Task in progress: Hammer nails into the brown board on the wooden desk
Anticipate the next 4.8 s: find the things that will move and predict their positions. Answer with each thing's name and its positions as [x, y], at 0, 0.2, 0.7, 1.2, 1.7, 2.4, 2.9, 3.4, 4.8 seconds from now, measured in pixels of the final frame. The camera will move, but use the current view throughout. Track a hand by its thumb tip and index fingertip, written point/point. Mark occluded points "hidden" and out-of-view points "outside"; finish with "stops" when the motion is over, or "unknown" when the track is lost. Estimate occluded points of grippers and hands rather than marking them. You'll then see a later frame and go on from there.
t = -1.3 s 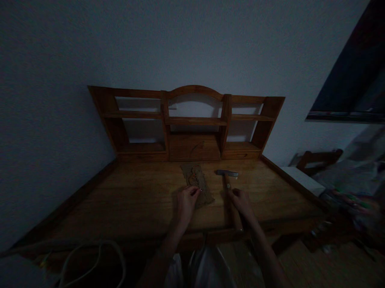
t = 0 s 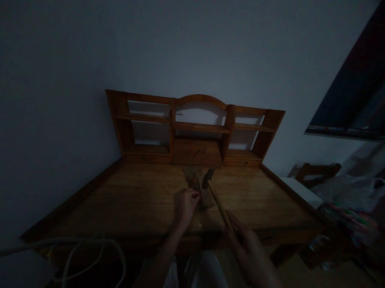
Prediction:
wooden-handled hammer: [219, 205] [220, 202] [218, 204] [219, 204] [221, 203] [235, 203] [241, 211] [233, 209] [222, 202]
left hand: [199, 195]/[202, 197] [200, 194]/[202, 197] [201, 195]/[201, 195] [201, 195]/[201, 196] [200, 195]/[201, 196] [200, 194]/[203, 187] [200, 196]/[204, 190] [199, 193]/[200, 188] [200, 194]/[199, 193]
right hand: [225, 228]/[223, 212] [227, 228]/[226, 210] [225, 234]/[224, 213] [226, 231]/[225, 213] [227, 224]/[224, 209] [237, 217]/[239, 210] [243, 224]/[242, 220] [237, 224]/[238, 216] [227, 220]/[228, 208]

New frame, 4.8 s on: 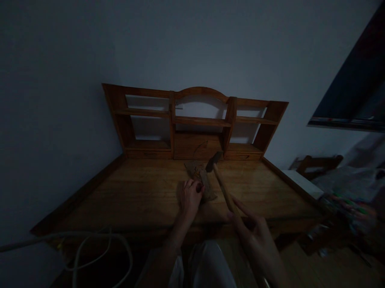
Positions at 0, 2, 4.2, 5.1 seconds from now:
wooden-handled hammer: [225, 194] [231, 182] [230, 183] [228, 185]
left hand: [203, 187]/[201, 187] [216, 168]/[206, 162] [203, 169]/[204, 168] [199, 171]/[200, 171]
right hand: [231, 211]/[231, 199] [235, 189]/[234, 185] [232, 189]/[232, 185] [231, 191]/[231, 186]

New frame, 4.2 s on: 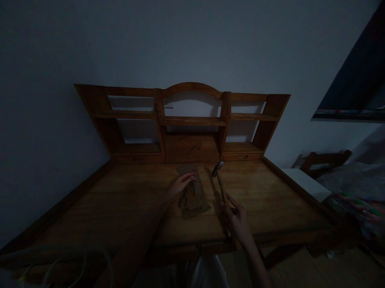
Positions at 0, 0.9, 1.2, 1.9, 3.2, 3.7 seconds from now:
wooden-handled hammer: [223, 194] [221, 195] [222, 196] [221, 194] [194, 189] [195, 190]
left hand: [193, 177]/[196, 175] [189, 179]/[190, 178] [189, 179]/[191, 178] [187, 179]/[192, 175] [189, 179]/[190, 180] [189, 180]/[190, 181]
right hand: [225, 203]/[226, 194] [223, 204]/[225, 195] [223, 204]/[225, 195] [222, 204]/[225, 196] [197, 205]/[202, 193] [197, 204]/[202, 192]

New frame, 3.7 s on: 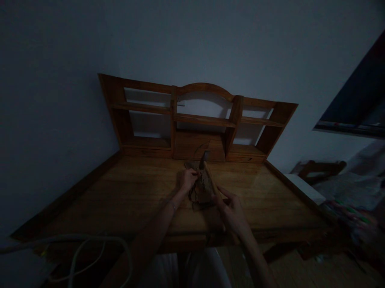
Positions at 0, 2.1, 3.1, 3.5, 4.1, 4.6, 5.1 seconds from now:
wooden-handled hammer: [211, 182] [288, 203] [265, 188] [257, 185] stops
brown board: [201, 186] hidden [247, 185] [247, 185] [247, 185] [245, 182] [246, 182]
right hand: [215, 195]/[216, 186] [310, 226]/[299, 223] [279, 196]/[275, 199] [271, 196]/[271, 194] [275, 191]/[271, 183] [252, 196]/[251, 184] [251, 196]/[250, 185]

